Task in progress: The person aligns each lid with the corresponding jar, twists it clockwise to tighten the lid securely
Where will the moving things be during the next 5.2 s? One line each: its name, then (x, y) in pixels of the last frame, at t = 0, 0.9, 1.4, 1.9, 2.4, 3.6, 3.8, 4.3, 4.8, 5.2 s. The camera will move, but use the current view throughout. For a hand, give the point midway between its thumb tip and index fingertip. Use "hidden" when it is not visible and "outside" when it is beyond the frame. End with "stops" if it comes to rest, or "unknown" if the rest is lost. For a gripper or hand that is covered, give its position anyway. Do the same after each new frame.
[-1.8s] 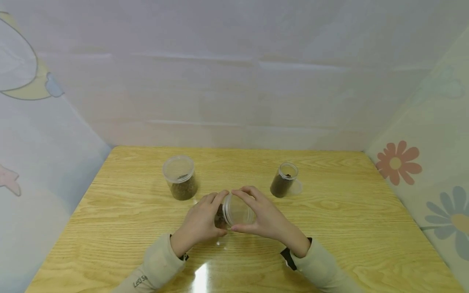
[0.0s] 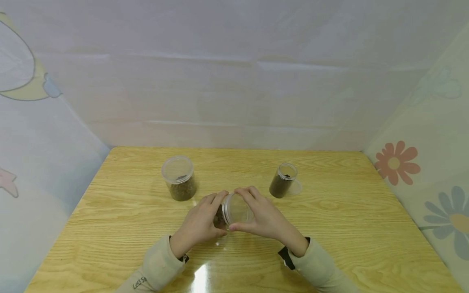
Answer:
right hand: (236, 210) (238, 204) (234, 207) (238, 219) (237, 216) (242, 210) (244, 211) (246, 202) (240, 217) (237, 219)

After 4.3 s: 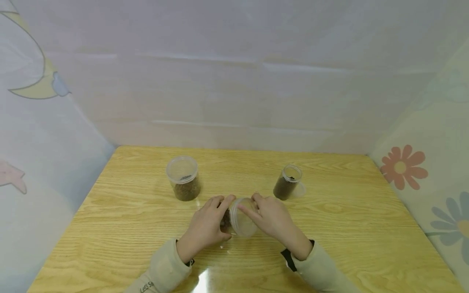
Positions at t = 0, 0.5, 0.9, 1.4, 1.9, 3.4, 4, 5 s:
right hand: (250, 204) (244, 219) (241, 220) (240, 215) (240, 214) (247, 203) (242, 214) (241, 218)

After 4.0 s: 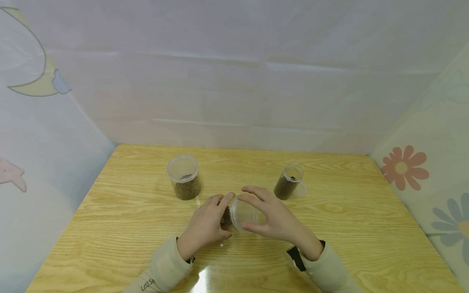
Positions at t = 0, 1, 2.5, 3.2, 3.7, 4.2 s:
wide clear jar with dark contents: (227, 217) (226, 218) (226, 217) (226, 216) (227, 213) (237, 200)
large clear plastic lid: (245, 213) (245, 214) (243, 214) (244, 212) (246, 208) (243, 189)
left hand: (237, 217) (237, 217) (236, 216) (237, 215) (238, 211) (243, 195)
right hand: (244, 213) (242, 217) (239, 217) (240, 214) (246, 209) (263, 205)

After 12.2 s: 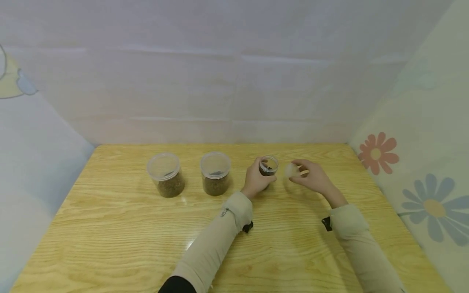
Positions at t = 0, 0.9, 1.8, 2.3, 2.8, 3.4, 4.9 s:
narrow clear jar with dark contents: (267, 169) (269, 173) (263, 182) (256, 189) (245, 191) (236, 194) (218, 199)
small clear plastic lid: (292, 171) (295, 173) (291, 181) (286, 187) (276, 190) (265, 192) (247, 193)
left hand: (277, 168) (280, 174) (276, 185) (269, 191) (258, 192) (249, 197) (230, 201)
right hand: (296, 170) (299, 173) (297, 181) (291, 187) (281, 191) (269, 192) (252, 193)

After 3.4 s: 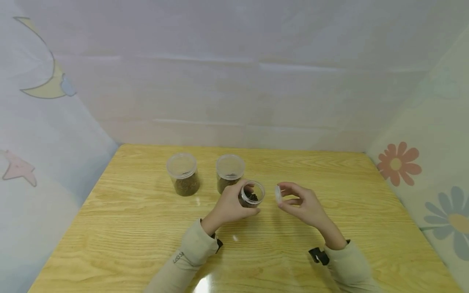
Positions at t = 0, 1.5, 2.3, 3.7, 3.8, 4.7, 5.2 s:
narrow clear jar with dark contents: (250, 195) (232, 199) (235, 202) stops
small clear plastic lid: (278, 195) (261, 195) (261, 197) (247, 200) stops
left hand: (263, 199) (243, 202) (243, 207) stops
right hand: (283, 195) (266, 196) (265, 198) (249, 201) stops

